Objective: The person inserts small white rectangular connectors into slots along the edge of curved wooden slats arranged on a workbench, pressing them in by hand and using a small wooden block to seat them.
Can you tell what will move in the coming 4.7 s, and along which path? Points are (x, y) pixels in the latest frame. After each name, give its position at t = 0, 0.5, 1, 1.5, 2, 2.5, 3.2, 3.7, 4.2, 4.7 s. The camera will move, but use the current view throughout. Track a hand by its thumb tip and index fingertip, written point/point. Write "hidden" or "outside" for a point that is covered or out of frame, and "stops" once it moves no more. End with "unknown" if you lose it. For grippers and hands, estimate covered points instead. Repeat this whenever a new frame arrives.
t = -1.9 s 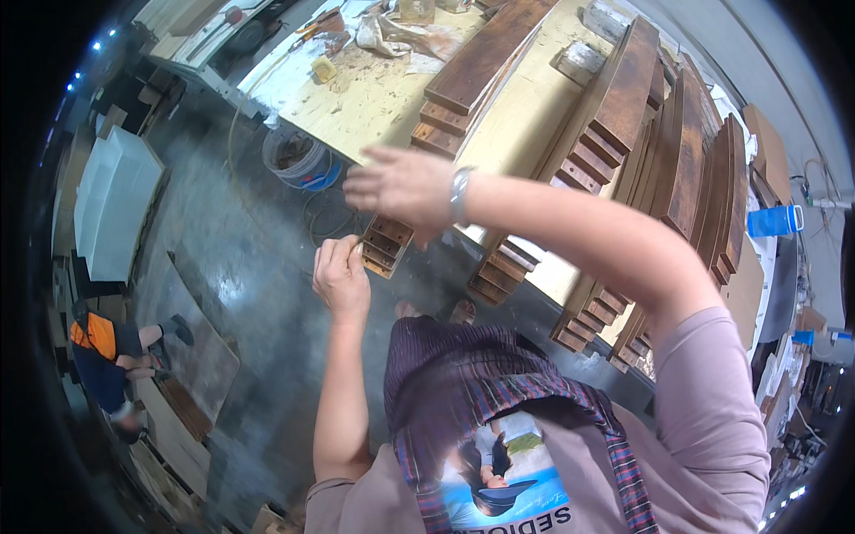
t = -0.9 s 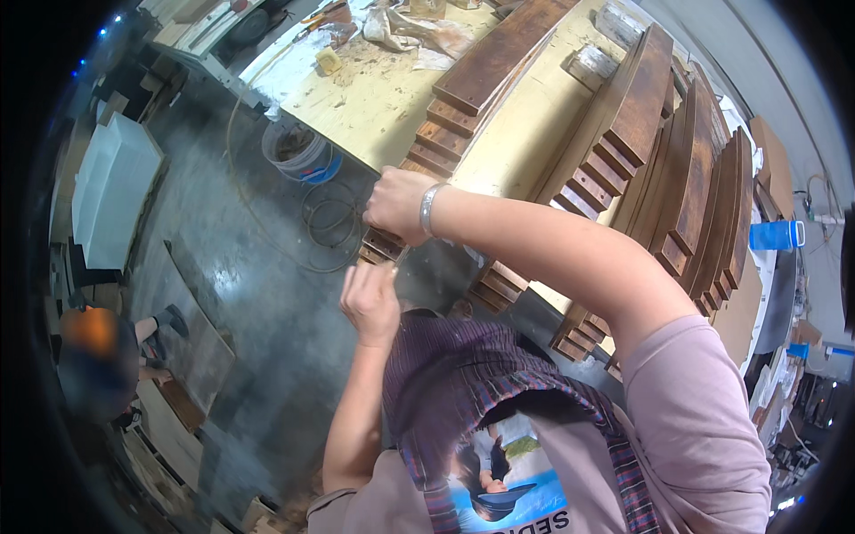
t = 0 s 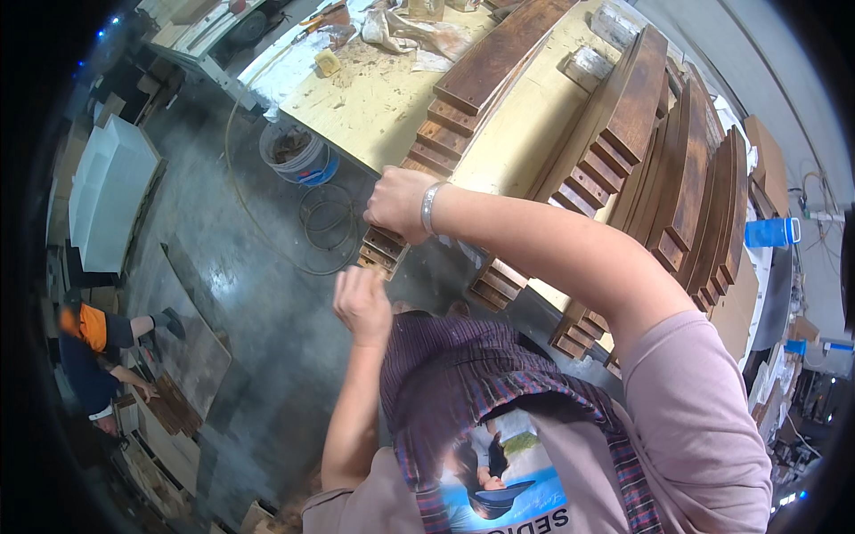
small flat scraper piece: (381, 272) (362, 264) (386, 280) (369, 276) (370, 271) (371, 266) (371, 270) (358, 268) (378, 271) (381, 277)
left hand: (379, 273)/(379, 270) (365, 271)/(362, 272) (385, 285)/(384, 282) (368, 272)/(373, 276) (425, 302)/(459, 326) (372, 259)/(375, 275) (370, 265)/(376, 278) (360, 270)/(356, 266) (378, 272)/(373, 276) (380, 276)/(373, 281)

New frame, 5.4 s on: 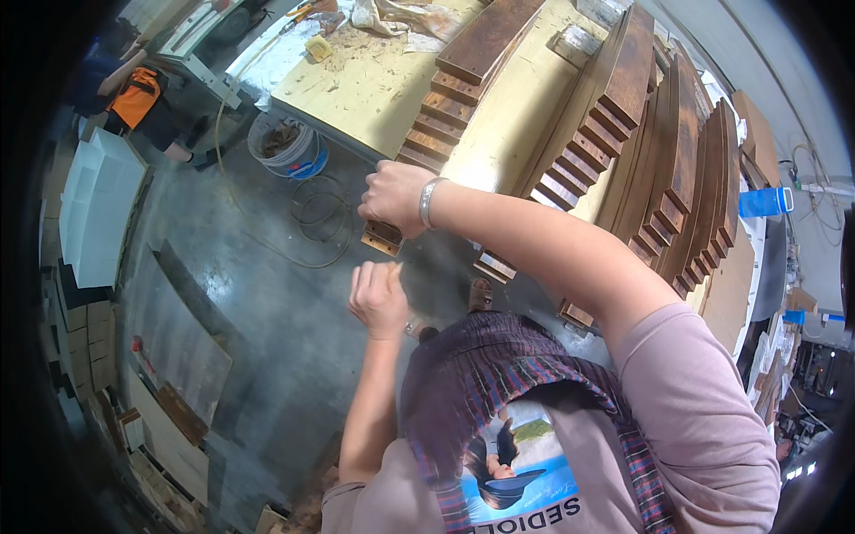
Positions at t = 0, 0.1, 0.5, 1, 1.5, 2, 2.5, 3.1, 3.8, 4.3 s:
small flat scraper piece: (397, 267) (380, 262) (350, 247) (349, 243) (352, 252) (343, 245) (405, 232) (577, 100) (599, 131) (572, 107)
left hand: (395, 264)/(391, 271) (379, 260)/(375, 268) (359, 245)/(357, 254) (367, 235)/(365, 238) (353, 250)/(356, 251) (341, 247)/(341, 254) (402, 234)/(410, 236) (574, 102)/(576, 97) (597, 128)/(595, 131) (571, 108)/(571, 108)
right hand: (406, 218)/(386, 214) (405, 219)/(384, 216) (407, 221)/(385, 215) (408, 222)/(387, 214) (410, 221)/(386, 213) (404, 226)/(382, 218) (476, 115)/(478, 94) (566, 57)/(566, 69) (571, 53)/(570, 71) (573, 54)/(570, 70)

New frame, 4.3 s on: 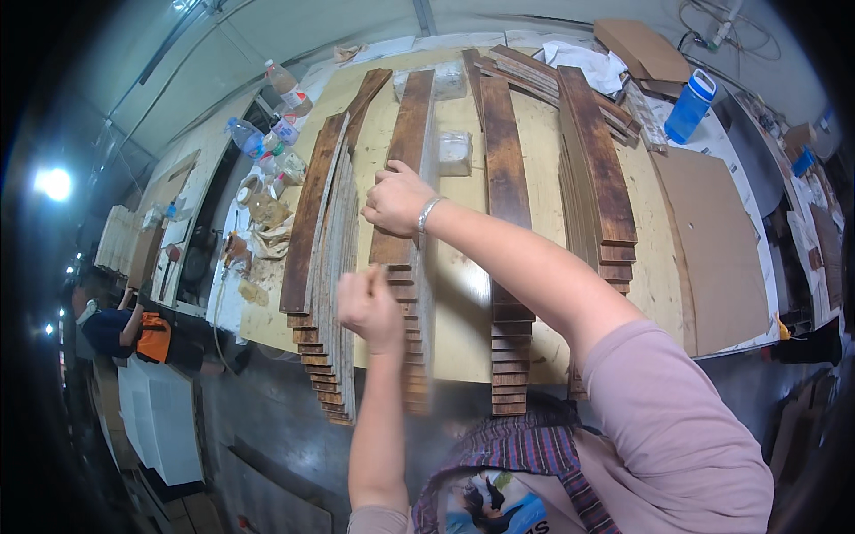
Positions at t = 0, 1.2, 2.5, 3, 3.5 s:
small flat scraper piece: (378, 271) (384, 288) (374, 284) (401, 287) (368, 290)
left hand: (380, 271)/(377, 274) (384, 294)/(382, 291) (376, 287)/(373, 281) (397, 292)/(395, 286) (374, 298)/(372, 296)
right hand: (366, 211)/(383, 216) (366, 242)/(364, 212) (413, 239)/(369, 235) (409, 246)/(361, 237) (410, 247)/(359, 236)

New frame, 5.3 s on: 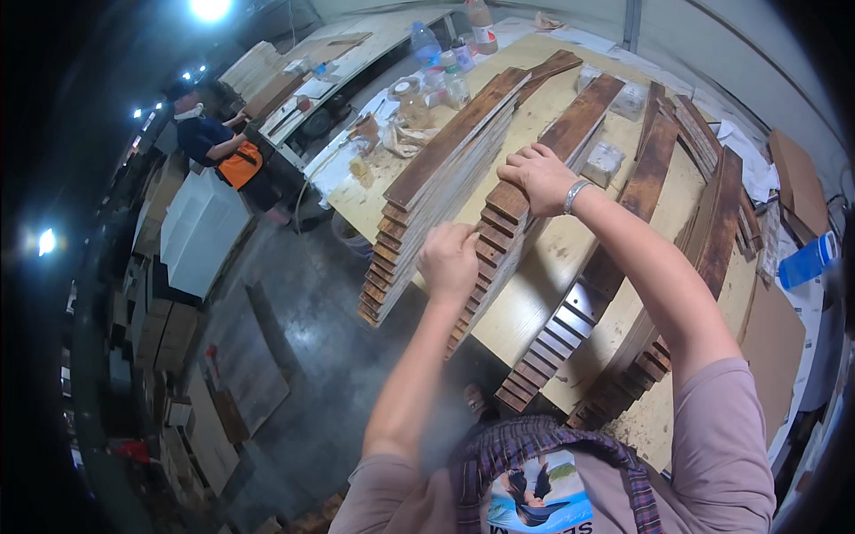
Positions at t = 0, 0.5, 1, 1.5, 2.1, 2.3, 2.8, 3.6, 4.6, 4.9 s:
small flat scraper piece: (477, 230) hidden hidden hidden hidden (490, 266) (465, 247) (480, 261) (463, 272) (459, 260)
left hand: (468, 231)/(465, 227) (485, 246)/(488, 241) (493, 249)/(497, 254) (489, 242)/(493, 244) (481, 251)/(485, 250) (482, 264)/(482, 261) (470, 255)/(470, 250) (476, 260)/(475, 257) (460, 276)/(460, 271) (456, 264)/(455, 261)
right hand: (531, 197)/(502, 179) (533, 195)/(522, 175) (547, 186)/(525, 162) (549, 184)/(525, 160) (532, 189)/(517, 175) (530, 194)/(504, 174) (527, 198)/(497, 176) (525, 197)/(495, 175) (511, 260)/(471, 242) (523, 248)/(476, 226)

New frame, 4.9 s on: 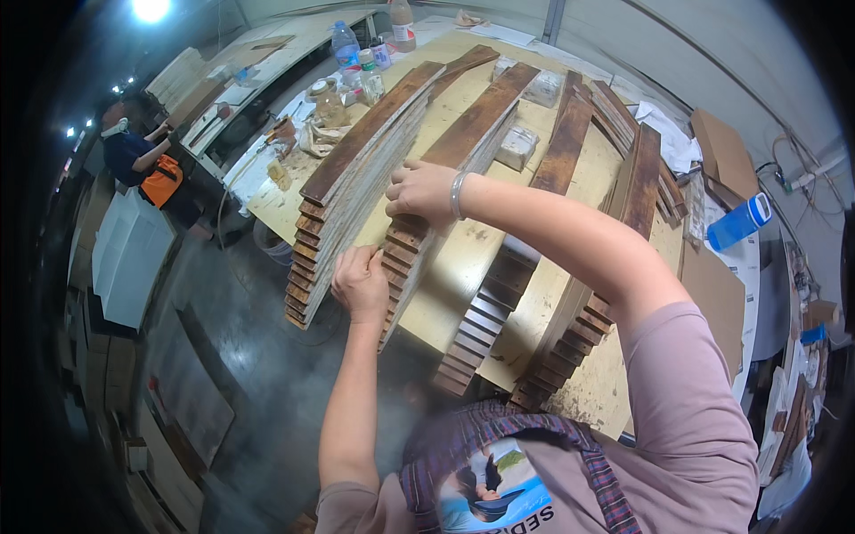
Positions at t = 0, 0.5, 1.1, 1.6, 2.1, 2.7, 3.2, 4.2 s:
small flat scraper piece: (379, 251) (383, 252) (374, 251) (401, 278) (375, 265) (381, 282) (382, 284) (360, 281)
left hand: (377, 254)/(375, 252) (385, 257)/(384, 254) (378, 259)/(376, 257) (393, 278)/(391, 273) (379, 273)/(376, 270) (380, 283)/(377, 281) (386, 288)/(383, 285) (370, 279)/(363, 280)
right hand: (442, 233)/(394, 216) (431, 222)/(399, 215) stops

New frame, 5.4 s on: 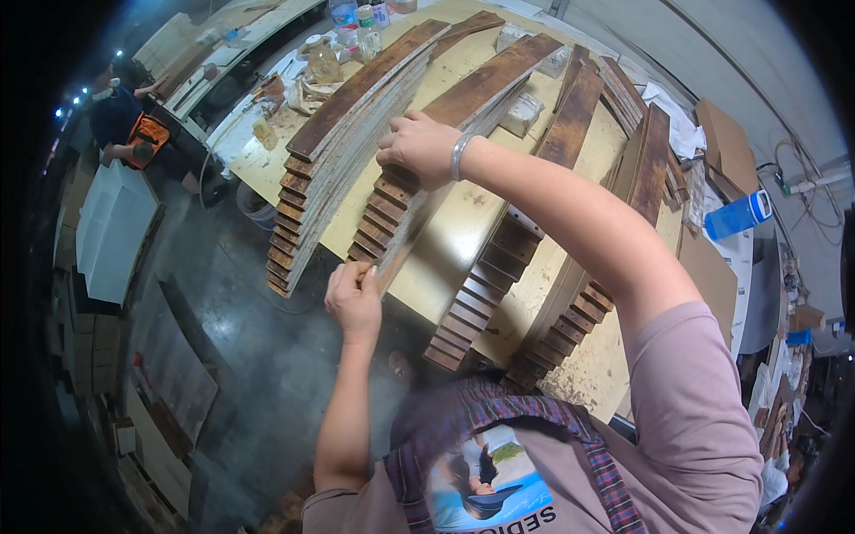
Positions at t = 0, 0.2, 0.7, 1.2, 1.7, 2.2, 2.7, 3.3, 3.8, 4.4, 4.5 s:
small flat scraper piece: (371, 268) (351, 269) (350, 263) (374, 275) (367, 270) (365, 268) (348, 301) (357, 271) (360, 263) (387, 279) (367, 265)
left hand: (369, 271)/(367, 272) (349, 274)/(345, 277) (349, 266)/(344, 265) (368, 275)/(365, 277) (363, 270)/(358, 275) (364, 270)/(360, 273) (353, 302)/(350, 304) (355, 274)/(353, 276) (358, 265)/(356, 269) (383, 276)/(379, 280) (368, 267)/(364, 271)
right hand: (423, 181)/(388, 166) (410, 210)/(367, 184) (395, 240)/(374, 235) (401, 243)/(383, 239) (409, 240)/(390, 239) (404, 238)/(387, 236) (406, 261)/(372, 243) (413, 248)/(380, 234) (400, 239)/(384, 236) stops

